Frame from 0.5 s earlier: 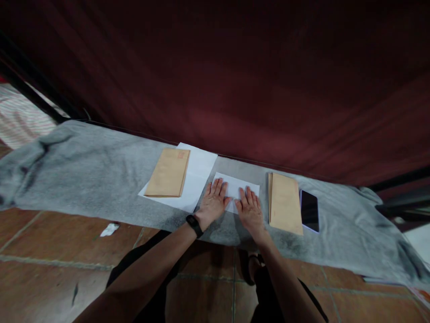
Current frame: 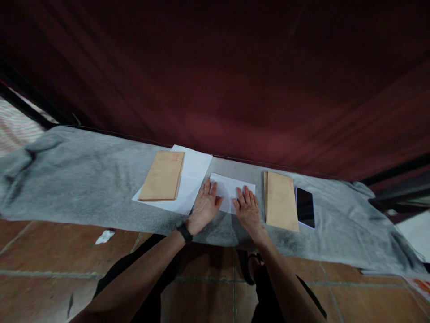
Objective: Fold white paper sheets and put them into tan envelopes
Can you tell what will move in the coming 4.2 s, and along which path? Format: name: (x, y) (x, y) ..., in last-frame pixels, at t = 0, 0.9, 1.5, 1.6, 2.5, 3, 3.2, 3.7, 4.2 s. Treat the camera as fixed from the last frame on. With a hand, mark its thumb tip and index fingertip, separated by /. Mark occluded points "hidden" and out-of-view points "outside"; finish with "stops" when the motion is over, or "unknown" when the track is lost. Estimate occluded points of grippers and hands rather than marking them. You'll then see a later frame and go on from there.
folded white paper sheet: (231, 196) (230, 193) (253, 177) (263, 175) (229, 195) (232, 199) stops
left hand: (220, 197)/(215, 183) (218, 192)/(216, 180) (220, 180)/(224, 182) (227, 187)/(228, 185) (215, 201)/(215, 178) (214, 203)/(214, 179) (214, 202)/(214, 178) (230, 206)/(233, 193) (228, 207)/(226, 192)
right hand: (235, 202)/(239, 189) (242, 200)/(245, 188) (256, 192)/(252, 182) (265, 190)/(257, 183) (249, 203)/(252, 189) (239, 203)/(240, 192) (232, 206)/(234, 193) (235, 206)/(235, 193) (238, 205)/(241, 193)

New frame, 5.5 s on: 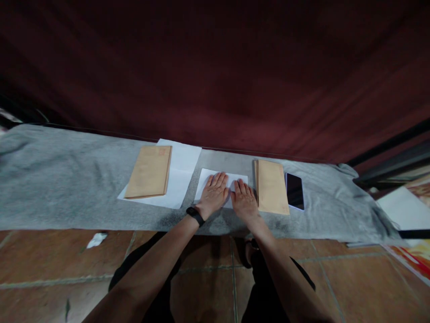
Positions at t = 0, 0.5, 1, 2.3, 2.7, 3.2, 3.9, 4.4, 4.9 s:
left hand: (227, 190)/(228, 178) (223, 189)/(225, 177) (217, 187)/(213, 174) (218, 202)/(219, 188) (215, 202)/(217, 189) (230, 224)/(229, 204) (231, 224)/(230, 206) (219, 203)/(221, 190) (222, 192)/(226, 181)
right hand: (233, 192)/(235, 182) (226, 188)/(226, 178) (230, 190)/(236, 178) (231, 202)/(234, 188) (235, 199)/(238, 187) (222, 196)/(219, 186) (221, 186)/(222, 176) (223, 199)/(222, 187) (224, 204)/(223, 192)

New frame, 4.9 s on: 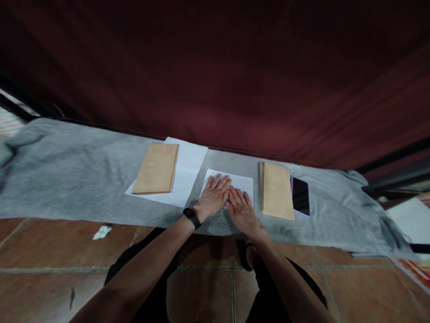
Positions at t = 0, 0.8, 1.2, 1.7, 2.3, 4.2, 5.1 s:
folded white paper sheet: (228, 189) (228, 191) (228, 190) (228, 189) (229, 191) (224, 185) (232, 180)
left hand: (227, 192)/(231, 182) (217, 185)/(216, 173) (232, 201)/(235, 188) (230, 200)/(232, 187) (220, 190)/(216, 177) (210, 178)/(210, 180) (217, 193)/(223, 192)
right hand: (228, 205)/(228, 192) (239, 199)/(246, 188) (234, 195)/(235, 184) (235, 194)/(237, 181) (236, 194)/(242, 182) (238, 187)/(244, 176) (245, 186)/(245, 175)

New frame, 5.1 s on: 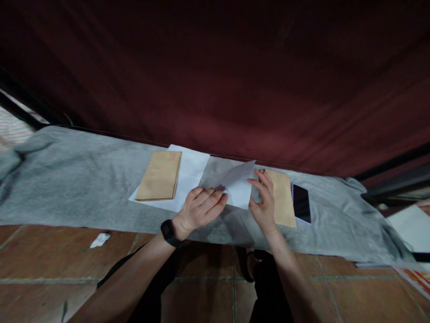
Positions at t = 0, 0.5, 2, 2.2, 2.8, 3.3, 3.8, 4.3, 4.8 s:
folded white paper sheet: (235, 187) (226, 195) (225, 202) (225, 202) (225, 202) (227, 200) (230, 193) stops
left hand: (221, 200)/(227, 198) (224, 217)/(229, 216) (225, 232)/(236, 220) (225, 231)/(236, 220) (218, 229)/(226, 216) (210, 208)/(207, 214) (214, 194)/(210, 199) (215, 186)/(213, 191) (215, 185)/(214, 187)
right hand: (248, 193)/(248, 182) (246, 211)/(233, 207) (219, 193)/(216, 186) (220, 193)/(218, 184) (227, 211)/(224, 199) (242, 219)/(237, 218) (243, 198)/(240, 200) (243, 196)/(244, 200) (243, 197)/(245, 199)

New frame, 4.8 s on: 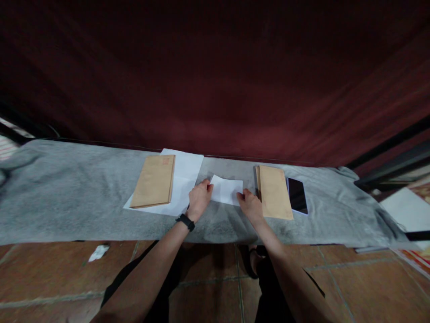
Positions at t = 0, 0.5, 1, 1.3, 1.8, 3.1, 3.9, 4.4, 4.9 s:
left hand: (211, 186)/(209, 187) (212, 186)/(210, 185) (223, 189)/(222, 180) (227, 197)/(222, 184) (216, 195)/(211, 183) (211, 193)/(208, 182) (216, 181)/(214, 173) (215, 193)/(210, 173) (225, 199)/(230, 189)
right hand: (239, 195)/(241, 196) (237, 194)/(241, 184) (223, 202)/(222, 190) (228, 201)/(227, 188) (236, 201)/(240, 189) (229, 205)/(237, 191) (231, 194)/(227, 184) (241, 190)/(242, 186) (240, 201)/(239, 193)

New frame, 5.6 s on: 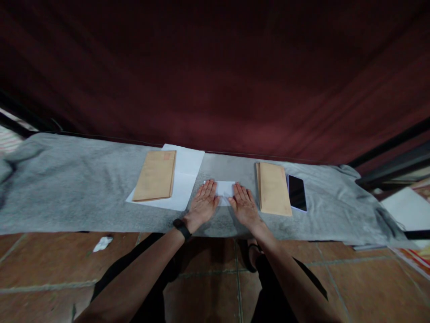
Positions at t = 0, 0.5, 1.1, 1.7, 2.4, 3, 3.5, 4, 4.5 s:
tan envelope: (156, 175) (156, 175) (156, 175) (156, 175) (156, 175) (156, 175) (156, 175) (156, 175) (141, 171)
left hand: (218, 197)/(215, 184) (215, 197)/(211, 184) (234, 206)/(230, 190) (218, 182)/(218, 181) (208, 197)/(209, 191) (224, 198)/(218, 184) (217, 199)/(212, 184) (164, 177)/(145, 166) (135, 175)/(128, 172)
right hand: (230, 200)/(234, 186) (238, 198)/(239, 188) (237, 192)/(235, 187) (239, 189)/(240, 182) (228, 196)/(226, 186) (226, 203)/(225, 190) (233, 207)/(236, 192) stops

